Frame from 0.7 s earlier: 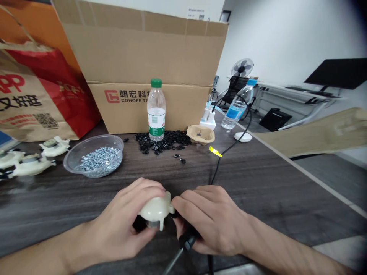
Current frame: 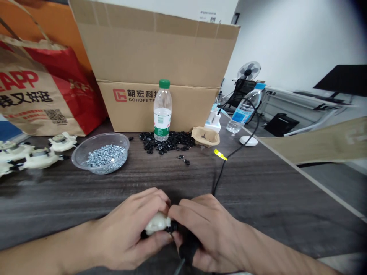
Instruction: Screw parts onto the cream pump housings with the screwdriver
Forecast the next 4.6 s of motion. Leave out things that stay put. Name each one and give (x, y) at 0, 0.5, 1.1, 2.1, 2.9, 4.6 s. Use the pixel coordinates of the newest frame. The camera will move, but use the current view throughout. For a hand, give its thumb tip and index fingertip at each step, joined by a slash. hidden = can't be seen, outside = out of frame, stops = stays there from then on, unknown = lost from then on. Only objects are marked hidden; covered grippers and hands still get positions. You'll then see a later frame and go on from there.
cream pump housing: (157, 224) (153, 220) hidden (149, 216) (148, 218) hidden
black-handled screwdriver: (183, 260) (188, 235) (192, 242) (191, 209) (181, 179) (183, 184)
small black plastic clip: (173, 226) (169, 218) (166, 220) (164, 210) (164, 213) hidden
left hand: (165, 233)/(168, 227) (164, 225)/(162, 226) unknown
right hand: (183, 240)/(168, 225) (186, 226)/(171, 220) (189, 231)/(169, 228) (183, 209)/(175, 199) (185, 186)/(182, 181) (248, 139)/(249, 138)

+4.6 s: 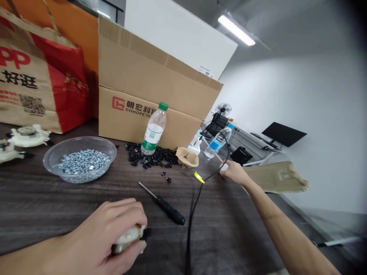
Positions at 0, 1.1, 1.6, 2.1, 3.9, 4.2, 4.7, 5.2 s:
round white tin: (224, 168) (226, 168) (228, 173) (232, 175) (228, 175) (224, 171) (219, 170) (219, 167)
right hand: (220, 166)/(220, 164) (219, 166)/(219, 164) (224, 163)/(222, 161) (228, 164)/(226, 165) (225, 166)/(224, 165) (223, 164)/(223, 162) (218, 167)/(218, 164) (222, 160)/(223, 159)

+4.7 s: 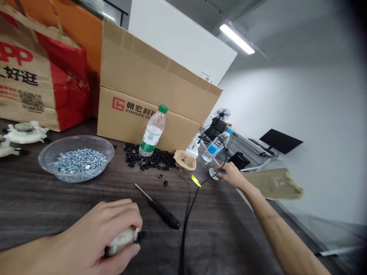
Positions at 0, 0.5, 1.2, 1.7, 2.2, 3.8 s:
cream pump housing: hidden hidden (121, 245) (121, 240) (122, 235) (130, 216)
small black plastic clip: hidden hidden (140, 239) (140, 234) (140, 229) hidden
right hand: (215, 171)/(215, 167) (219, 164)/(220, 163) (230, 202)/(224, 199) (226, 198)/(221, 194) (227, 199)/(226, 200) (167, 247)/(168, 239)

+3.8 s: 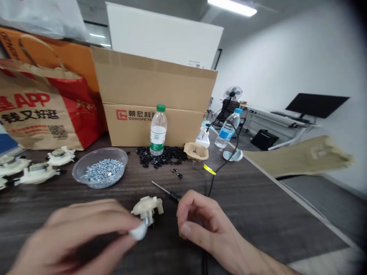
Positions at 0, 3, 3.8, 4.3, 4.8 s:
cream pump housing: (147, 208) (147, 208) (142, 205) (143, 222) (144, 230)
small black plastic clip: hidden hidden (162, 218) (164, 209) (160, 217)
right hand: (180, 229)/(182, 223) (164, 233)/(162, 229) (163, 231)/(161, 225) (161, 216)/(165, 204) (159, 226)/(163, 219)

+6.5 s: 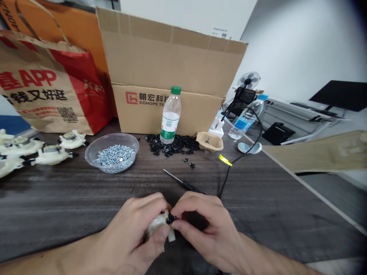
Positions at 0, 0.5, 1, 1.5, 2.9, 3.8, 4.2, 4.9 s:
cream pump housing: (159, 227) (158, 227) (149, 194) (147, 185) (149, 182) (143, 185) (144, 184) (141, 188)
black-handled screwdriver: (184, 183) (184, 183) (186, 184) (181, 190) (178, 192) (179, 191) (177, 192) (177, 194)
small black plastic clip: (170, 219) (167, 212) (148, 172) (144, 166) (145, 168) (144, 171) stops
left hand: (173, 225)/(170, 229) (169, 215)/(169, 223) (152, 172)/(155, 184) (147, 165)/(152, 174) (151, 172)/(155, 170) (153, 193)/(156, 175) (151, 195)/(155, 173) (149, 198)/(156, 167)
right hand: (175, 226)/(173, 222) (182, 220)/(178, 206) (190, 188)/(193, 189) (186, 197)/(184, 193) (181, 201)/(180, 199) (183, 199)/(182, 192) (181, 199)/(180, 198) (180, 192)/(186, 207)

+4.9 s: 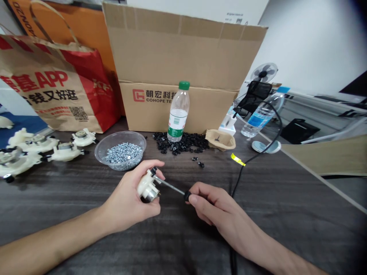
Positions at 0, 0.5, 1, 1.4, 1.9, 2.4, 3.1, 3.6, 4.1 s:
cream pump housing: (149, 187) (150, 184) (151, 187) (149, 188) (150, 184) (150, 191) (152, 186) (151, 193) (150, 195)
black-handled screwdriver: (186, 196) (185, 192) (185, 198) (184, 199) (185, 193) (186, 202) (186, 197) (189, 205) (188, 208)
small black plastic clip: (153, 171) (153, 169) (154, 172) (152, 174) (152, 170) (153, 176) (154, 173) (153, 178) (152, 181)
left hand: (156, 198)/(164, 166) (157, 194)/(161, 168) (158, 196)/(161, 172) (156, 195)/(159, 174) (158, 195)/(160, 172) (158, 200)/(159, 176) (161, 196)/(162, 173) (161, 200)/(161, 178) (159, 199)/(163, 179)
right hand: (189, 193)/(196, 210) (192, 202)/(190, 198) (190, 207)/(189, 206) (186, 200)/(196, 208) (188, 201)/(191, 197) (190, 211)/(188, 219) (191, 205)/(191, 204) (188, 210)/(196, 228) (189, 204)/(194, 226)

